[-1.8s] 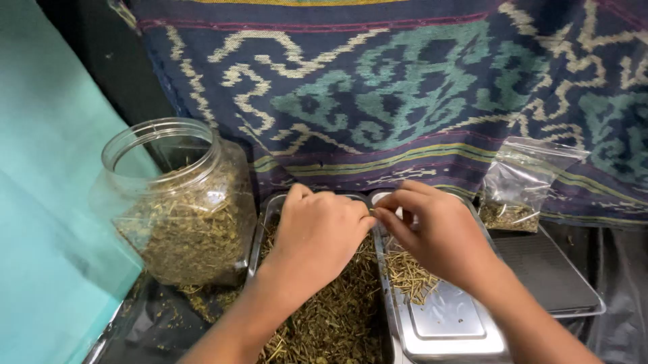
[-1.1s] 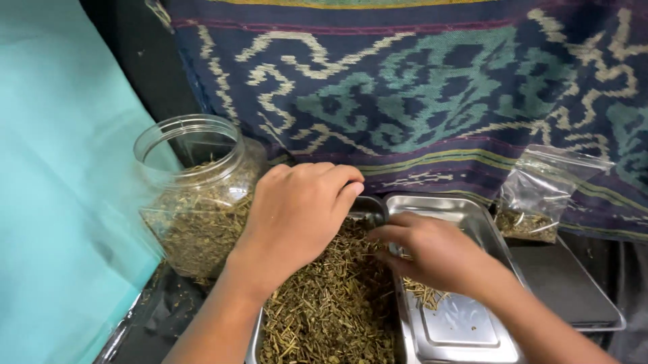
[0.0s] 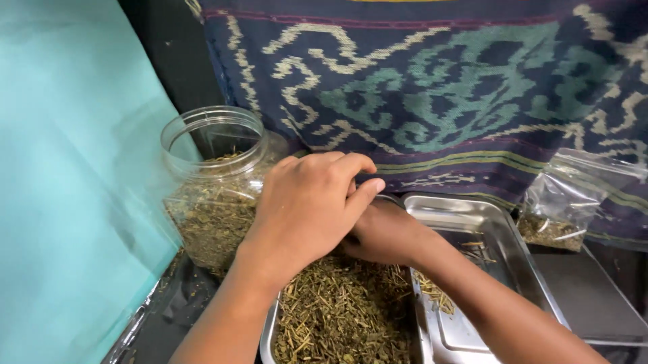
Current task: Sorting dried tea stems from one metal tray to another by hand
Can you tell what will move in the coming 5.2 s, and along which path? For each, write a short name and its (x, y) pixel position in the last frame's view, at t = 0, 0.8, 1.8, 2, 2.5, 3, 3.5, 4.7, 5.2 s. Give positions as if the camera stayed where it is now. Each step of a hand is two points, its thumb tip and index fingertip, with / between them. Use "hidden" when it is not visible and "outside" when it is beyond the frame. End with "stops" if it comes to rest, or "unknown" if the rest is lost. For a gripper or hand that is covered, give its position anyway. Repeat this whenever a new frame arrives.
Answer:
thin dried tea stem: hidden hidden (346, 241) (368, 232) (393, 226) (415, 235) (424, 234) (444, 251) hidden
left hand: (378, 184)/(371, 173) (370, 173)/(363, 162) (374, 186)/(364, 176) (372, 211)/(347, 217) (387, 219)/(383, 224) (408, 228)/(383, 242) (421, 230)/(400, 248) (443, 250)/(408, 264) (426, 239)/(424, 253)
right hand: (361, 242)/(358, 225) (363, 236)/(359, 222) (350, 239)/(344, 233) (371, 232)/(366, 228) (404, 236)/(391, 228) (419, 236)/(429, 240) (429, 239)/(447, 247) (447, 259)/(446, 262) (451, 242)/(474, 260)

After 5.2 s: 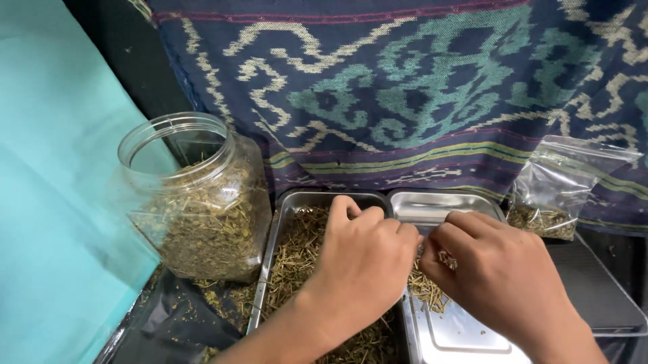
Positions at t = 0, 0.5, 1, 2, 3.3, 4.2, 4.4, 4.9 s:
left hand: (401, 239)/(400, 254) (439, 280)/(430, 304) (436, 280)/(428, 305) (394, 225)/(408, 190) (396, 252)/(369, 271) (444, 282)/(467, 220) (383, 210)/(397, 179) (365, 189)/(365, 165)
right hand: (429, 241)/(452, 258) (452, 275)/(460, 306) (445, 278)/(458, 304) (469, 243)/(462, 203) (403, 266)/(423, 268) (501, 246)/(484, 196) (454, 268)/(445, 226) (369, 236)/(369, 223)

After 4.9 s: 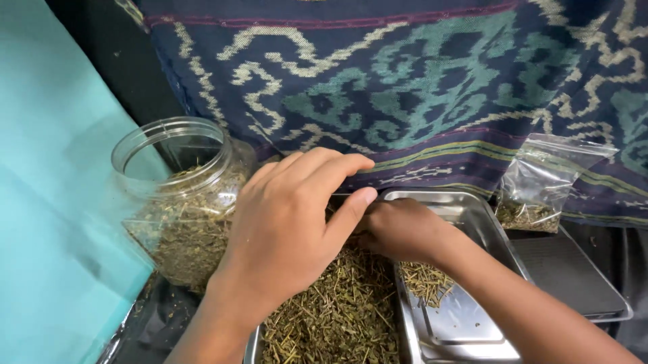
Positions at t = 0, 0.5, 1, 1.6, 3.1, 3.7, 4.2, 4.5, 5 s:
thin dried tea stem: hidden (375, 223) (383, 229) (358, 197) hidden hidden hidden hidden hidden
thin dried tea stem: hidden hidden hidden hidden (368, 235) (372, 212) (393, 238) hidden hidden
left hand: (369, 190)/(368, 166) (374, 214)/(359, 201) (379, 225)/(372, 230) (341, 196)/(338, 219) (356, 228)/(346, 236) (360, 212)/(351, 225) (390, 244)/(376, 235) (337, 236)/(328, 234) (347, 235)/(340, 235)
right hand: (367, 235)/(365, 222) (379, 232)/(382, 229) (388, 239)/(385, 231) (366, 202)/(381, 207) (371, 245)/(379, 243) (390, 223)/(392, 219) (400, 246)/(400, 247) (423, 245)/(416, 221) (373, 246)/(375, 238)

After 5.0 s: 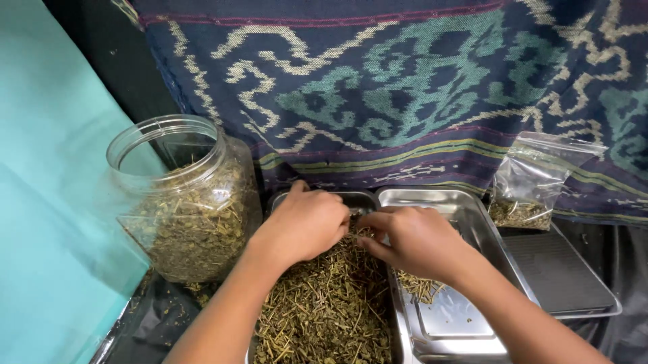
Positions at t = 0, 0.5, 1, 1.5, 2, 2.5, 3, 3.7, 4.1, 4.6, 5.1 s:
thin dried tea stem: hidden (361, 216) (362, 205) (370, 222) (405, 256) hidden hidden hidden hidden hidden hidden
thin dried tea stem: hidden hidden hidden hidden hidden hidden hidden (358, 227) (370, 224) (368, 208) (357, 197)
left hand: (341, 231)/(334, 232) (352, 217)/(336, 235) (354, 203)/(346, 221) (366, 210)/(351, 232) (401, 249)/(392, 270) (322, 241)/(336, 216) (328, 239)/(329, 215) (342, 237)/(338, 224) (363, 221)/(338, 242) (355, 206)/(336, 233) (346, 198)/(332, 227)
right hand: (367, 242)/(369, 234) (371, 223)/(372, 224) (372, 211)/(383, 216) (373, 229)/(379, 231) (406, 255)/(403, 272) (414, 247)/(401, 235) (347, 242)/(350, 234) (360, 232)/(353, 229) (370, 228)/(370, 219) (370, 210)/(378, 211) (363, 207)/(378, 213)

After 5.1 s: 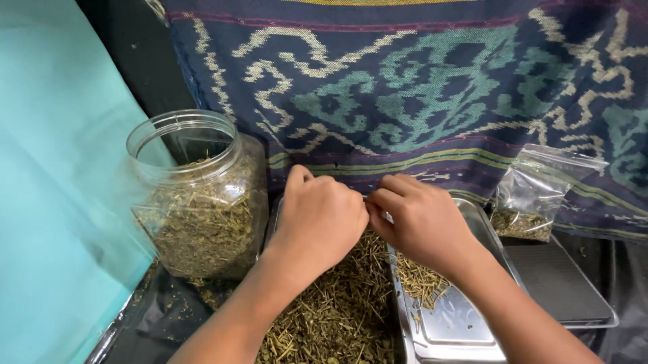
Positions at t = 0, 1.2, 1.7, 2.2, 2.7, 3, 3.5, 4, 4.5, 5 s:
thin dried tea stem: hidden hidden (339, 195) (344, 199) (347, 192) (352, 190) (362, 185) (361, 191) (361, 185) (373, 195)
left hand: (355, 200)/(341, 227) (345, 178)/(338, 161) (333, 194)/(326, 184) (332, 186)/(322, 208) (325, 191)/(326, 215) (324, 193)/(331, 214) (351, 180)/(354, 185) (351, 191)/(343, 216) (350, 187)/(347, 205) (355, 190)/(357, 206)
right hand: (371, 209)/(385, 216) (315, 205)/(311, 202) (343, 202)/(338, 197) (348, 206)/(346, 200) (353, 196)/(360, 196) (354, 196)/(362, 195) (366, 189)/(366, 193) (365, 192)/(363, 187) (366, 188)/(362, 184) (403, 159)/(394, 163)

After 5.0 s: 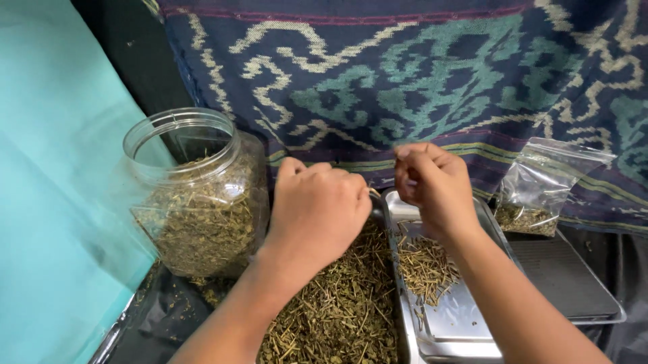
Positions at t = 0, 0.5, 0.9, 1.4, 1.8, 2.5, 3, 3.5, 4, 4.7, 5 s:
thin dried tea stem: (374, 192) (386, 199) hidden hidden hidden hidden hidden hidden hidden hidden hidden
left hand: (355, 187)/(357, 203) (372, 193)/(370, 208) (375, 195)/(371, 193) (377, 199)/(369, 194) (380, 204)/(368, 197) (219, 98)/(218, 100) (293, 127)/(285, 110) (313, 144)/(308, 136) (337, 168)/(331, 158) (344, 229)/(348, 205) (353, 242)/(331, 248)
right hand: (404, 154)/(395, 159) (389, 211)/(381, 213) (425, 241)/(416, 246) (411, 250)/(435, 259) (411, 223)/(403, 223) (346, 222)/(344, 216) (293, 232)/(290, 220) (309, 230)/(303, 230) (335, 263)/(323, 242) (360, 254)/(357, 241) (358, 244)/(354, 232)

